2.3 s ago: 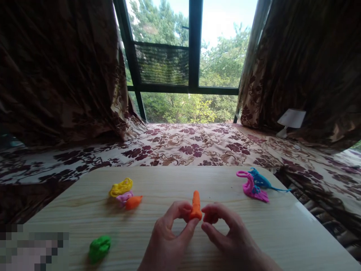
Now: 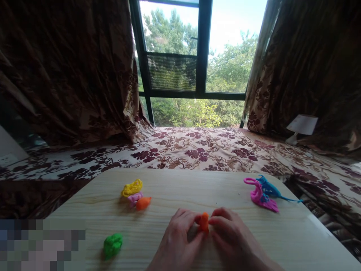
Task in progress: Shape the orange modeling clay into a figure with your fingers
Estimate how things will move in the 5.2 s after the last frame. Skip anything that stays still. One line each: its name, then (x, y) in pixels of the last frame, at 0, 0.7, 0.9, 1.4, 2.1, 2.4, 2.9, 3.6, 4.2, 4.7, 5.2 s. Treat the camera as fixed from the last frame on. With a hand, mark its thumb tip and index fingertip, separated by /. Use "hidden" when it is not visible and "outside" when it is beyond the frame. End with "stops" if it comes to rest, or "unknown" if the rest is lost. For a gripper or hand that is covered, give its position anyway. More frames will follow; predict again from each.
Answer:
long orange modeling clay piece: (204, 222) (205, 228) (205, 227) (205, 230) (206, 231) (205, 233) (206, 232) (205, 232) (207, 234) (208, 233) (211, 227)
left hand: (201, 230)/(208, 227) (202, 233)/(208, 232) (200, 234)/(208, 232) (201, 236)/(207, 236) (204, 235)/(208, 238) (202, 238)/(205, 238) unknown
right hand: (216, 233)/(208, 227) (213, 236)/(207, 232) (213, 238)/(205, 234) (214, 236)/(206, 235) (220, 235)/(208, 236) (218, 237)/(206, 239) (213, 231)/(209, 235) (212, 232)/(208, 236) (220, 231)/(212, 230) (215, 245)/(209, 234) (217, 233)/(211, 233)

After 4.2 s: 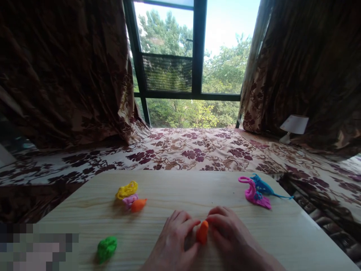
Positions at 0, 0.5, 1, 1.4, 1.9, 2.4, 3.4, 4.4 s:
long orange modeling clay piece: (202, 232) (203, 231) (206, 225) (204, 225) (211, 222) (215, 245) (210, 244) (214, 243)
left hand: (198, 239)/(204, 229) (198, 237)/(206, 235) (193, 227)/(201, 222) (193, 226)/(201, 225) (199, 221)/(206, 215) (205, 228)/(211, 217) (204, 226)/(209, 215) (207, 227)/(212, 219)
right hand: (215, 228)/(207, 227) (210, 243)/(205, 232) (211, 231)/(206, 230) (206, 232)/(206, 237) (209, 230)/(202, 219) (211, 224)/(205, 223) (211, 223)/(208, 225) (212, 220)/(209, 226)

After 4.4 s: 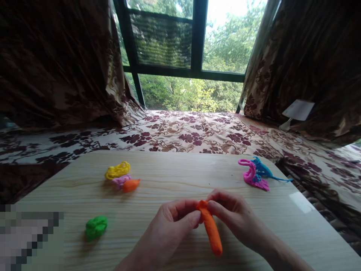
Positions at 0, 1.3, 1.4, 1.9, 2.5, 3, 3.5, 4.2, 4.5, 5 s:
long orange modeling clay piece: (210, 227) (199, 219) (198, 218) (204, 224) (212, 233) (208, 219) (213, 222) (210, 226) (212, 226) (216, 226)

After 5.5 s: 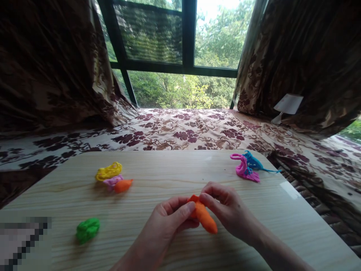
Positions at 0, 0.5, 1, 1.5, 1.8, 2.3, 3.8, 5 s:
long orange modeling clay piece: (204, 215) (207, 229) (201, 219) (199, 214) (199, 206) (194, 201) (200, 203) (202, 202)
left hand: (196, 204)/(201, 202) (199, 208)/(202, 208) (194, 203)/(200, 199) (193, 202)/(198, 198) (193, 202)/(199, 198) (190, 200)/(195, 198) (193, 208)/(200, 202) (193, 208)/(193, 192)
right hand: (202, 196)/(201, 205) (200, 201)/(201, 212) (200, 199)/(198, 205) (203, 195)/(200, 205) (209, 186)/(203, 198) (203, 204)/(197, 191) (205, 210)/(199, 201) (208, 204)/(200, 183)

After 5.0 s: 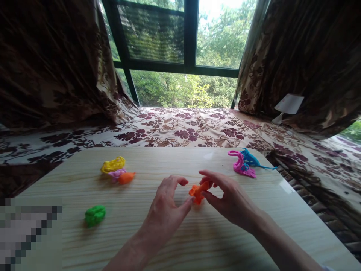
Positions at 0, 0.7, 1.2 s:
long orange modeling clay piece: (199, 191) (196, 200) (192, 194)
left hand: (191, 197)/(191, 183) (199, 200)/(201, 200) (197, 198)/(199, 196)
right hand: (204, 194)/(198, 175) (198, 192)/(193, 191) (207, 183)/(200, 180)

